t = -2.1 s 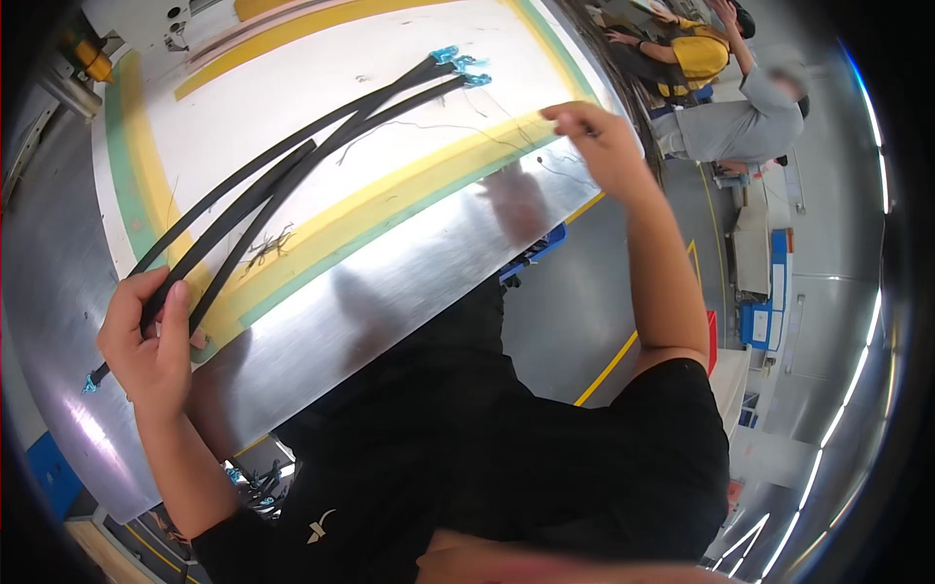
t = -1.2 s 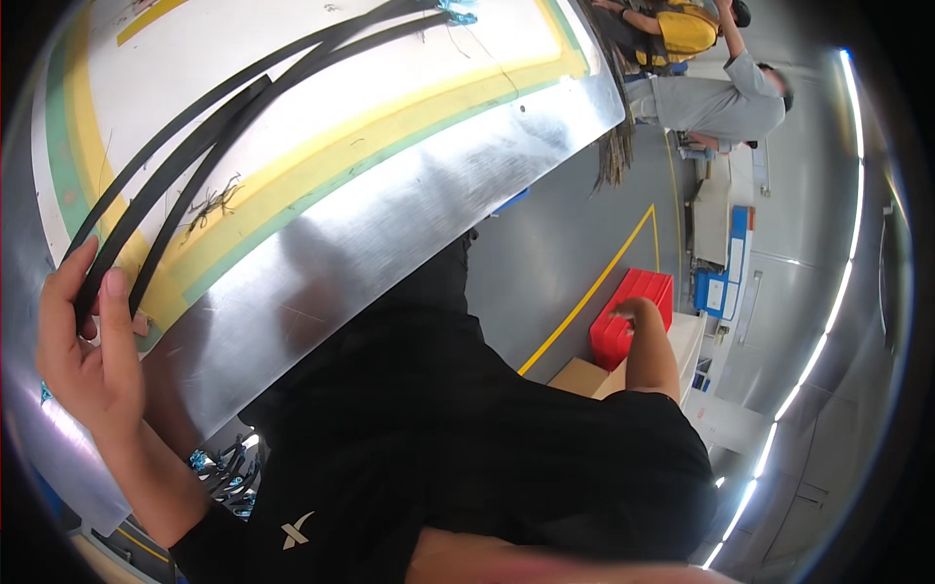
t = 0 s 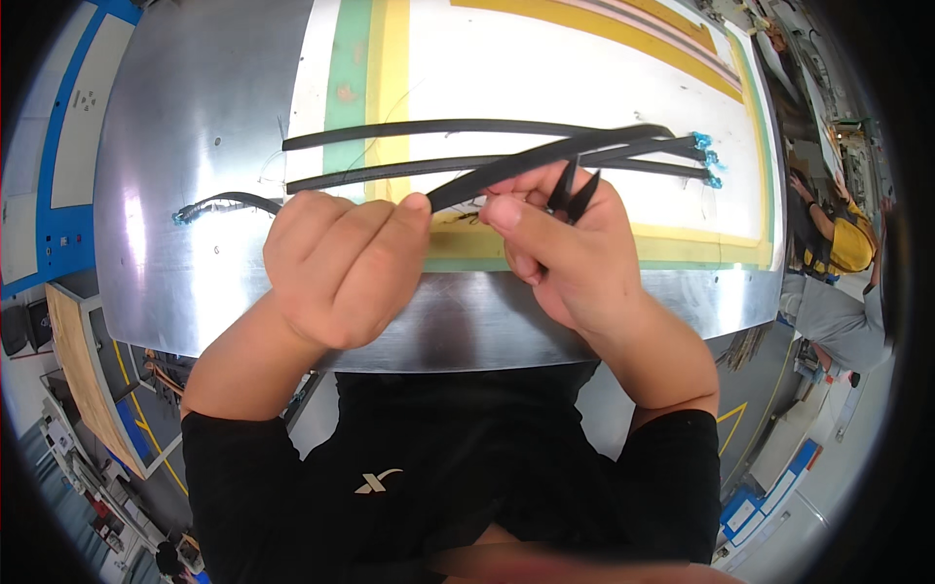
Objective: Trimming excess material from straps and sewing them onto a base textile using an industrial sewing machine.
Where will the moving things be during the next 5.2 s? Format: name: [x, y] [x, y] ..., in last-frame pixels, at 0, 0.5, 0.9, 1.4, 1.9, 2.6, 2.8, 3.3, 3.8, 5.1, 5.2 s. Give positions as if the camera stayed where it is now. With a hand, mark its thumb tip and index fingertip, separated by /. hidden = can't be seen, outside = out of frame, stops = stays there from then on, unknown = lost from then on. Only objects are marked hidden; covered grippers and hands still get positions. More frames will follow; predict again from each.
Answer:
black strap with blue-wrapped buckle: [456, 190] [425, 169] [469, 197] [458, 179] [465, 192] [465, 215] [471, 226] [464, 220] [462, 207] [458, 199] [448, 189]
green-handled thread snips: [570, 201] [547, 245] [591, 201] [579, 237] [567, 206] [561, 247] [562, 240] [588, 242] [584, 209] [592, 211] [594, 200]
left hand: [400, 207]/[414, 204] [389, 196]/[390, 187] [424, 214]/[437, 208] [431, 196]/[444, 221] [439, 209]/[453, 230] [422, 231]/[434, 209] [420, 235]/[433, 210] [428, 238]/[438, 213] [421, 234]/[434, 238] [425, 205]/[427, 233] [409, 191]/[416, 227]
right hand: [490, 208]/[480, 194] [472, 265]/[489, 249] [511, 184]/[510, 195] [497, 229]/[509, 231] [502, 208]/[500, 198] [489, 239]/[490, 219] [490, 232]/[488, 216] [513, 232]/[534, 244] [508, 207]/[501, 174] [521, 201]/[519, 187] [529, 186]/[534, 176]

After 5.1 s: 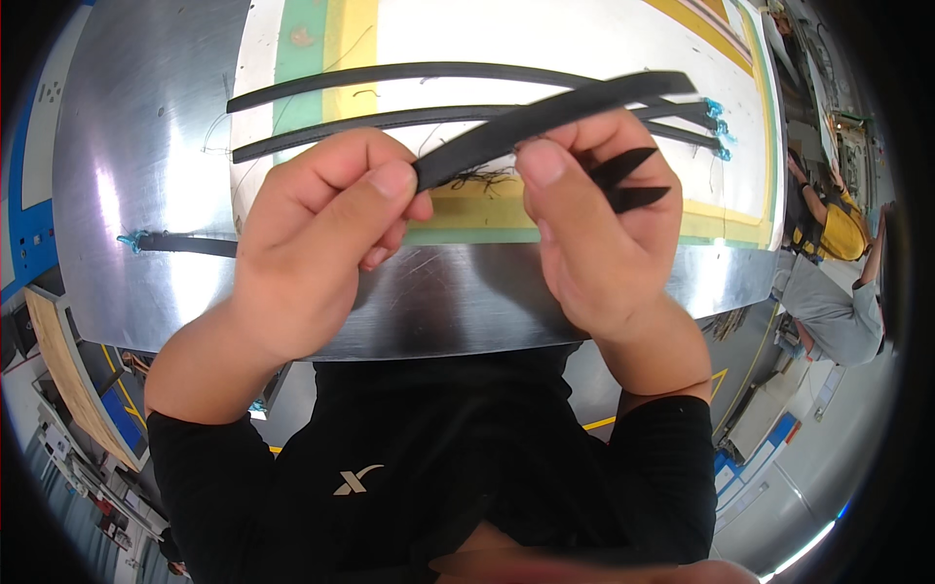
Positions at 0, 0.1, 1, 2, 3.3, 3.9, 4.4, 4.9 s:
black strap with blue-wrapped buckle: [446, 161] [433, 148] [466, 199] [469, 217] [449, 175] [397, 175] [404, 190] [401, 187]
green-handled thread snips: [617, 184] [622, 171] [666, 176] [603, 244] [611, 198] [507, 210] [502, 220] [514, 219]
left hand: [404, 169]/[406, 203] [382, 152]/[392, 197] [418, 223]/[421, 198] [393, 207]/[428, 161] [401, 192]/[425, 120] [402, 184]/[407, 162] [410, 200]/[415, 172] [404, 198]/[412, 173]
right hand: [528, 166]/[524, 147] [541, 148]/[545, 135] [591, 143]/[573, 112] [525, 214]/[521, 199] [514, 187]/[525, 198] [507, 201]/[504, 198] [505, 202]/[507, 217] [517, 193]/[523, 211]

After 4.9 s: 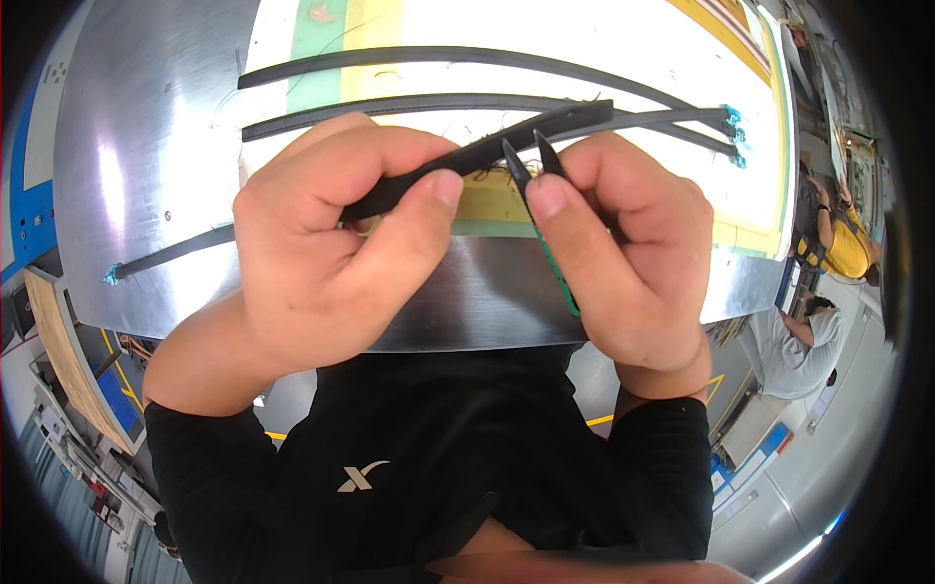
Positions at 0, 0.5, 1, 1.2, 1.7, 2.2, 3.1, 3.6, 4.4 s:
black strap with blue-wrapped buckle: [424, 175] [431, 191] [451, 148] [453, 160] [452, 163] [455, 167] [472, 183] [468, 182] [488, 209]
green-handled thread snips: [541, 216] [559, 219] [551, 236] [545, 240] [573, 226] [674, 185] [744, 198] [630, 223] [728, 194]
left hand: [427, 188]/[436, 161] [434, 204]/[442, 177] [410, 158]/[437, 146] [415, 184]/[439, 159] [411, 192]/[422, 169] [406, 189]/[427, 176] [437, 204]/[440, 189] [425, 207]/[426, 189] [397, 225]/[445, 197]
right hand: [547, 190]/[550, 209] [562, 181]/[557, 201] [555, 199]/[551, 221] [552, 205]/[546, 219] [578, 187]/[575, 206] [669, 163]/[672, 102] [699, 126]/[693, 133] [605, 147]/[610, 137] [687, 146]/[677, 129]

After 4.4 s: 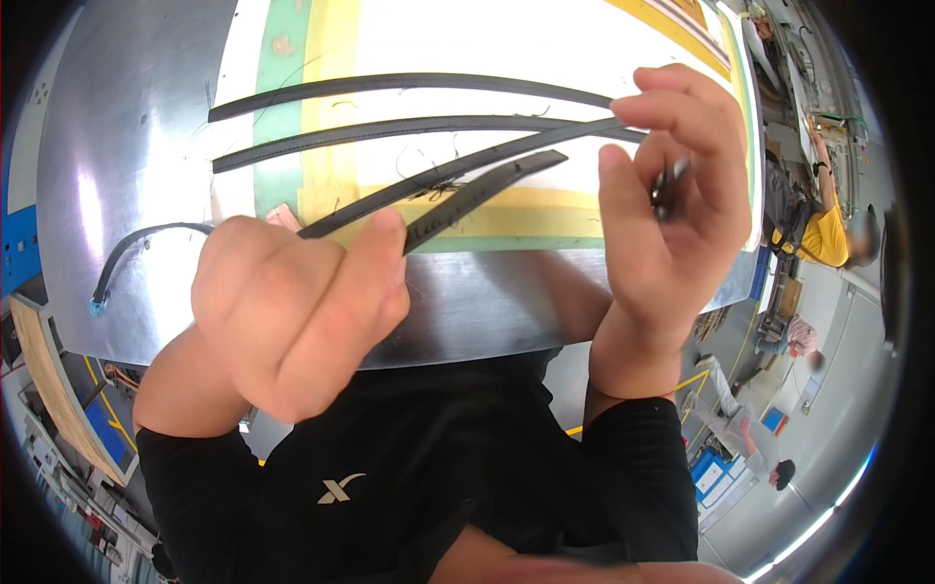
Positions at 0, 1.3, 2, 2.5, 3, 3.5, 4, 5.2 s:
black strap with blue-wrapped buckle: [427, 228] [427, 258] [405, 216] [403, 226] [494, 78] hidden hidden hidden
green-handled thread snips: [669, 190] [585, 295] [630, 229] [659, 195] [771, 115] hidden hidden hidden
left hand: [347, 248]/[382, 220] [355, 259]/[385, 229] [358, 240]/[357, 216] [346, 241]/[361, 218] [412, 146]/outside unknown
right hand: [624, 147]/[611, 132] [534, 271]/[536, 255] [560, 236]/[563, 188] [586, 198]/[525, 192] [696, 75]/[606, 67] unknown

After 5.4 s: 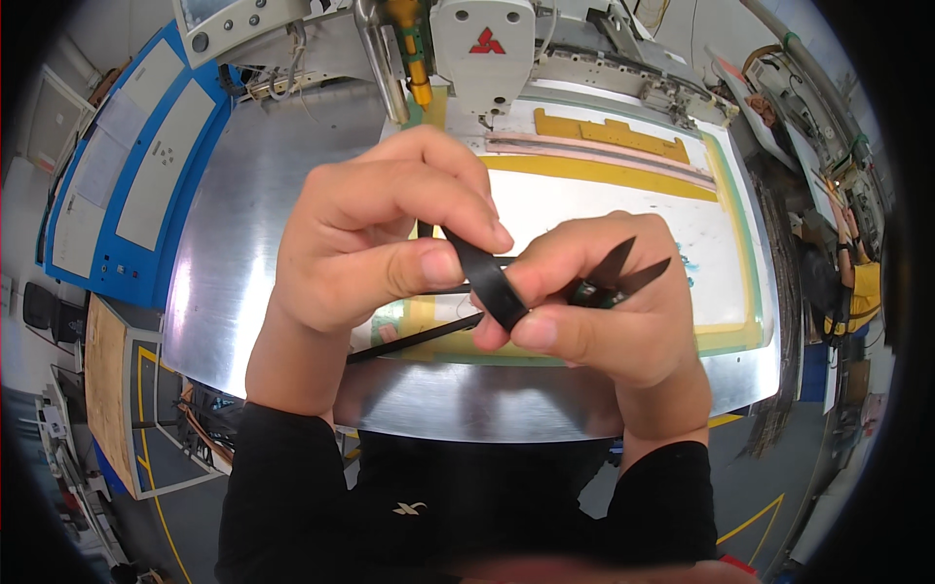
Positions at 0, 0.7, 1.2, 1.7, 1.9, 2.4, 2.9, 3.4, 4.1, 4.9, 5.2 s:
black strap with blue-wrapped buckle: [473, 263] [475, 270] [477, 271] [477, 272] [494, 212] [513, 201] [556, 228] [509, 198] [527, 241] [517, 223] [529, 235]
green-handled thread snips: [606, 285] [602, 288] [605, 291] [604, 290] [639, 251] [637, 272] [644, 275] [640, 290] [641, 273] stops
left hand: [455, 282]/[489, 236] [454, 295]/[494, 250] [459, 307]/[476, 255] [458, 298]/[472, 254] [486, 251]/[506, 215] [492, 233]/[519, 186] [519, 266]/[549, 207] [479, 242]/[505, 174] [532, 279]/[545, 195] [513, 261]/[512, 163] [526, 292]/[544, 197]
right hand: [529, 335]/[508, 304] [514, 351]/[514, 317] [520, 356]/[514, 322] [522, 354]/[515, 320] [653, 260]/[545, 243] [554, 221]/[571, 196] [574, 237]/[586, 215] [593, 237]/[605, 243] [576, 227]/[585, 215] [570, 221]/[580, 199] [572, 222]/[586, 210]

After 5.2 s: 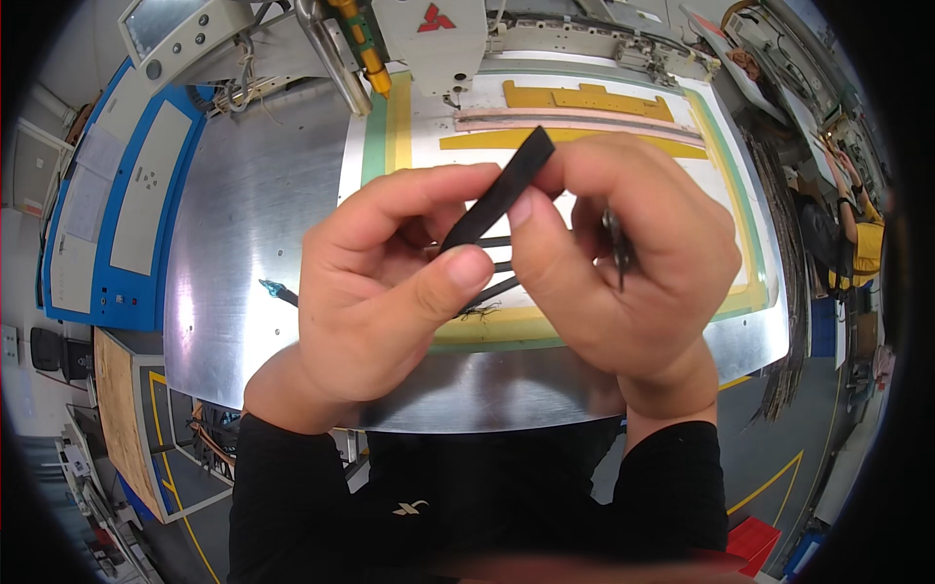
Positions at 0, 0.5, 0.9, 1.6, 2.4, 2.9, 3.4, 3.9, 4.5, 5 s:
black strap with blue-wrapped buckle: [476, 219] [460, 202] [472, 222] [466, 213] [451, 234] [446, 225] [456, 234] [466, 207] [356, 175] [411, 202]
green-handled thread snips: [617, 244] [585, 244] [568, 252] [590, 245] [623, 193] [546, 222] [550, 226] [649, 149] [491, 178] [506, 139]
left hand: [479, 283]/[489, 175] [448, 250]/[441, 135] [473, 257]/[454, 147] [466, 266]/[445, 144] [491, 286]/[422, 201] [487, 251]/[440, 237] [504, 260]/[452, 253] [506, 231]/[458, 231] [371, 182]/[343, 198] [432, 211]/[421, 211]
right hand: [526, 199]/[539, 183] [513, 212]/[522, 201] [498, 219]/[511, 211] [506, 221]/[509, 201] [718, 240]/[603, 90] [542, 212]/[552, 190] [527, 207]/[545, 186] [582, 141]/[611, 69] [510, 181]/[522, 170] [484, 159]/[515, 167]

